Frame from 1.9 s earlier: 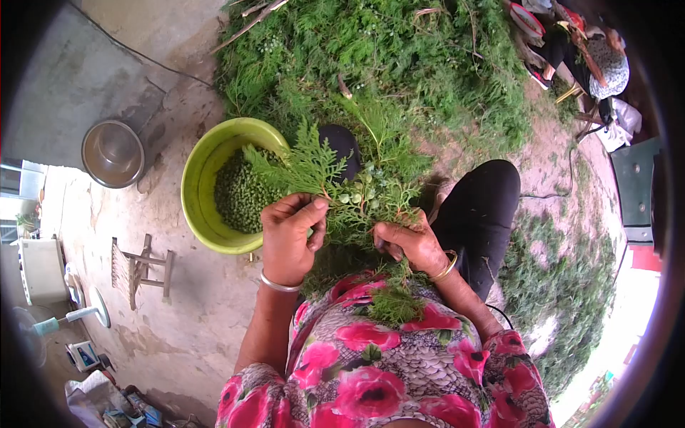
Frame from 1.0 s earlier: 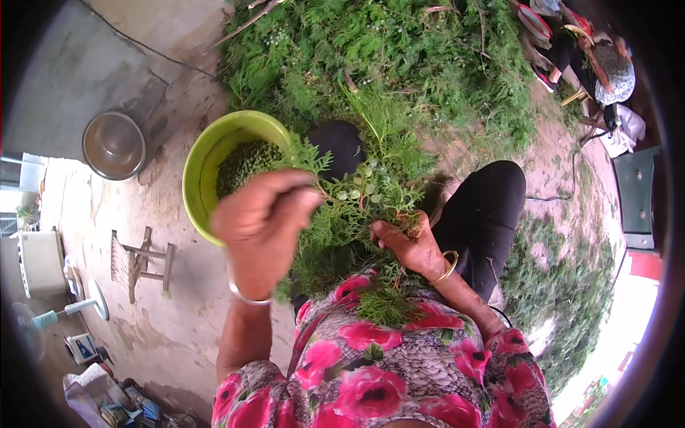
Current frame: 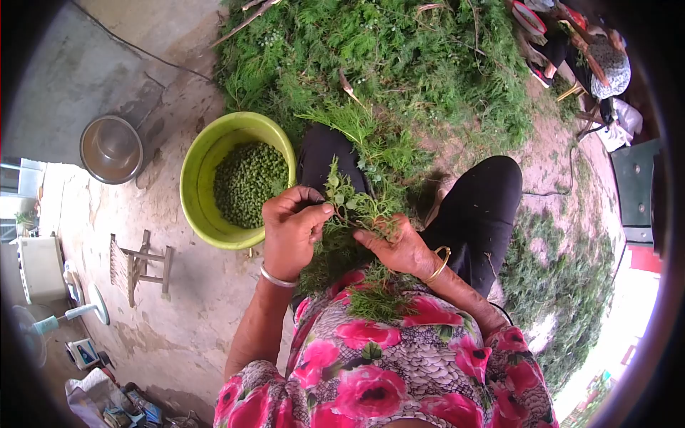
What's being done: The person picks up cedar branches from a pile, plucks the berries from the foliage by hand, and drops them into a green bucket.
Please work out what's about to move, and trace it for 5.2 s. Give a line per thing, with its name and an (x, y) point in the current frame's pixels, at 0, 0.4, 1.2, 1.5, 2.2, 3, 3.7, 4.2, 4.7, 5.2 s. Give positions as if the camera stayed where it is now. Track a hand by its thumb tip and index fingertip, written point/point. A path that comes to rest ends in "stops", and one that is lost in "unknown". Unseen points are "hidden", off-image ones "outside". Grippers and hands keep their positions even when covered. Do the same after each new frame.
large cedar branch: (355, 217) (349, 218) (352, 226) (348, 245) (331, 230) (338, 238) (332, 246) (333, 230) (340, 246) (387, 270)
small cedar sprig: (355, 128) (355, 128) (355, 128) (355, 128) (355, 128) (355, 128) (355, 128) (355, 128) (339, 125) (359, 144)
left hand: (329, 209)/(325, 211) (304, 192)/(302, 192) (346, 213)/(342, 193) (330, 240)/(330, 226) (232, 194)/(242, 186) (318, 237)/(317, 214) (294, 248)/(286, 243) (195, 180)/(193, 165) (347, 159)/(357, 146) (346, 126)/(340, 130)
right hand: (358, 236)/(361, 235) (357, 238)/(369, 244) (359, 245)/(358, 242) (365, 257)/(360, 255) (360, 251)/(353, 249) (359, 255)/(349, 251) (353, 260)/(346, 256) (361, 250)/(356, 248) (355, 262)/(355, 258) (405, 194)/(400, 199)

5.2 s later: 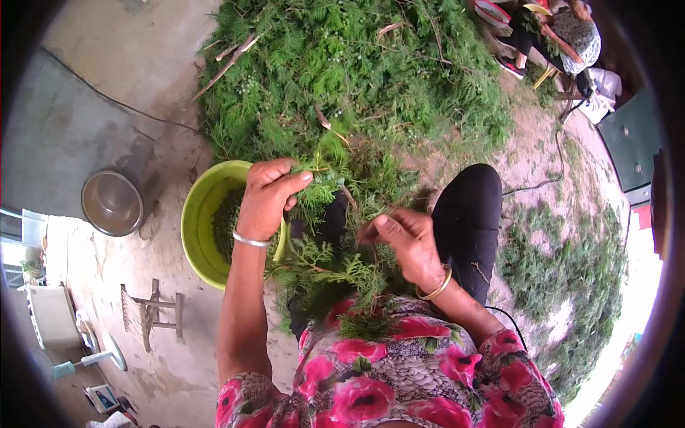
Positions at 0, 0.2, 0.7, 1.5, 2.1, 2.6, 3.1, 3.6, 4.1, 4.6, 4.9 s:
small cedar sprig: (319, 190) (337, 190) (318, 174) (356, 174) (332, 182) (326, 196) (326, 198) (322, 168) (336, 179) (326, 210) (336, 210)
left hand: (309, 174)/(305, 178) (310, 187)/(307, 190) (297, 180)/(294, 186) (369, 186)/(349, 171) (352, 205)/(346, 198) (327, 216)/(341, 200) (329, 221)/(326, 215) (301, 212)/(303, 228) (334, 228)/(336, 232) (255, 189)/(260, 171) (323, 218)/(323, 215)
right hand: (373, 225)/(371, 229) (358, 196)/(360, 159) (351, 192)/(337, 175) (378, 194)/(376, 189) (374, 205)/(363, 187) (370, 200)/(361, 187) (375, 206)/(363, 196) (364, 198)/(369, 189) (383, 194)/(384, 188) (381, 213)/(368, 194) (384, 214)/(370, 198)

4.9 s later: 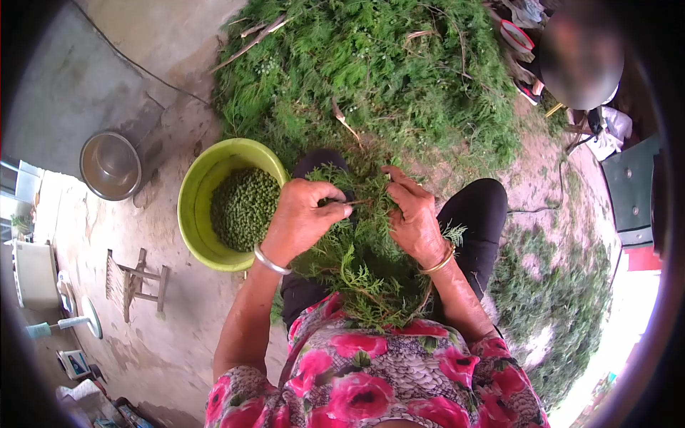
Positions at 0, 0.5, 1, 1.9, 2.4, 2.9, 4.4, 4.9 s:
large cedar branch: (369, 289) (369, 289) (396, 217) (458, 191) (439, 213) (631, 225) hidden hidden
small cedar sprig: (353, 199) (396, 146) (403, 150) hidden hidden hidden hidden hidden
berry-laden cedar branch: hidden hidden hidden hidden hidden (383, 192) (381, 160) (451, 79)
left hand: (341, 204)/(340, 201) (199, 188)/(182, 171) (367, 232)/(366, 212) (403, 163)/(407, 141) (346, 131)/(348, 139) (220, 173)/(220, 174) (364, 175)/(360, 177) (426, 126)/(428, 106)
right hand: (398, 210)/(388, 192) (427, 173)/(434, 172) (430, 183)/(441, 175) (477, 207)/(466, 198) (478, 206)/(469, 195) (624, 295)/(622, 290) (438, 105)/(439, 117) (429, 80)/(424, 93)

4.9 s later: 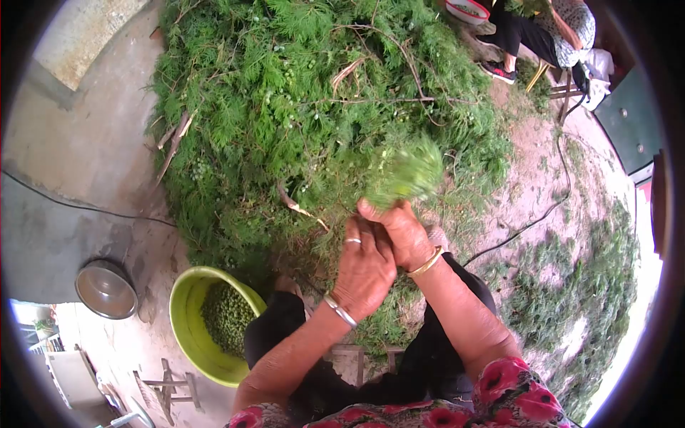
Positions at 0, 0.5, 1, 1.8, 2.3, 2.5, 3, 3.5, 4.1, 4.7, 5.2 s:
berry-laden cedar branch: (398, 173) (362, 155) (326, 190) (339, 202) (330, 189) (328, 194) (294, 210) (325, 208) (332, 196) (329, 201) (327, 197)
left hand: (376, 259)/(372, 229) (329, 213)/(320, 194) (283, 196)/(283, 189) (299, 203)/(283, 183) (311, 214)/(297, 184) (311, 208)/(305, 197) (290, 212)/(292, 195) (331, 230)/(331, 208) (340, 222)/(341, 211) (338, 217)/(335, 209) (337, 217)/(341, 219)
right hand: (360, 202)/(360, 215) (373, 196)/(369, 191) (359, 242)/(346, 226) (359, 247)/(353, 237) (336, 232)/(334, 233) (322, 240)/(323, 233) (337, 254)/(336, 239) (338, 241)/(346, 239) (349, 229)/(359, 232) (352, 218)/(362, 212) (376, 198)/(368, 200)

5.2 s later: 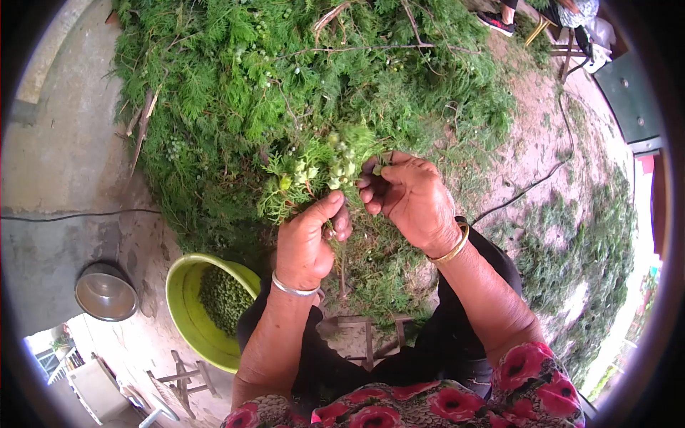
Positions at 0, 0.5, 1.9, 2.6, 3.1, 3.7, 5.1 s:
left hand: (335, 195)/(339, 197) (352, 204)/(347, 199) (350, 196)/(354, 191) (338, 186)/(338, 182) (329, 189)/(333, 186) (329, 191)/(338, 194) (335, 191)/(341, 188)
right hand: (384, 168)/(374, 171) (365, 179)/(382, 193) (374, 175)/(380, 190) (368, 180)/(375, 187) (360, 185)/(366, 192) (400, 145)/(395, 163) (352, 208)/(370, 196)

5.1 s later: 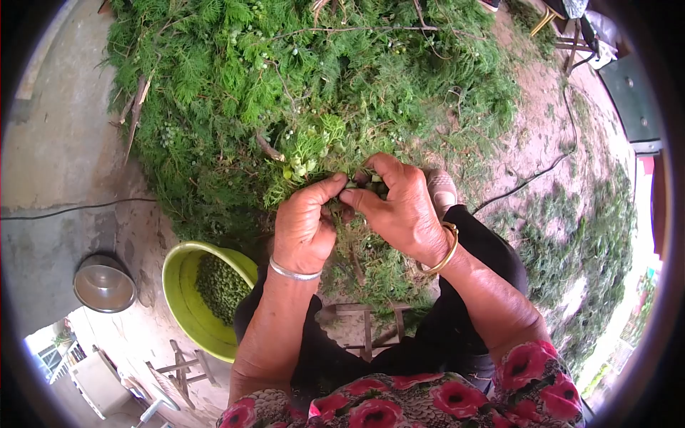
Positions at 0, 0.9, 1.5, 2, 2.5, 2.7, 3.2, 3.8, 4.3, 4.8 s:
berry-laden cedar branch: (310, 158) (318, 168) (333, 180) (320, 166) (307, 164) (316, 163) (322, 166) (321, 165) (321, 169) (324, 171)
left hand: (334, 175)/(340, 173) (345, 178)/(342, 173) (352, 215)/(359, 203) (344, 183)/(339, 174) (327, 176)/(319, 164) (336, 179)/(324, 166) (345, 183)/(333, 167) (339, 177)/(336, 167) (346, 186)/(341, 171) (348, 183)/(344, 174)
right hand: (352, 194)/(371, 181) (387, 149)/(394, 166) (360, 181)/(369, 175) (365, 180)/(377, 185) (387, 153)/(376, 157) (376, 165)/(369, 162) (366, 174)/(375, 168) (391, 142)/(379, 151) (352, 177)/(356, 171) (379, 145)/(370, 149)

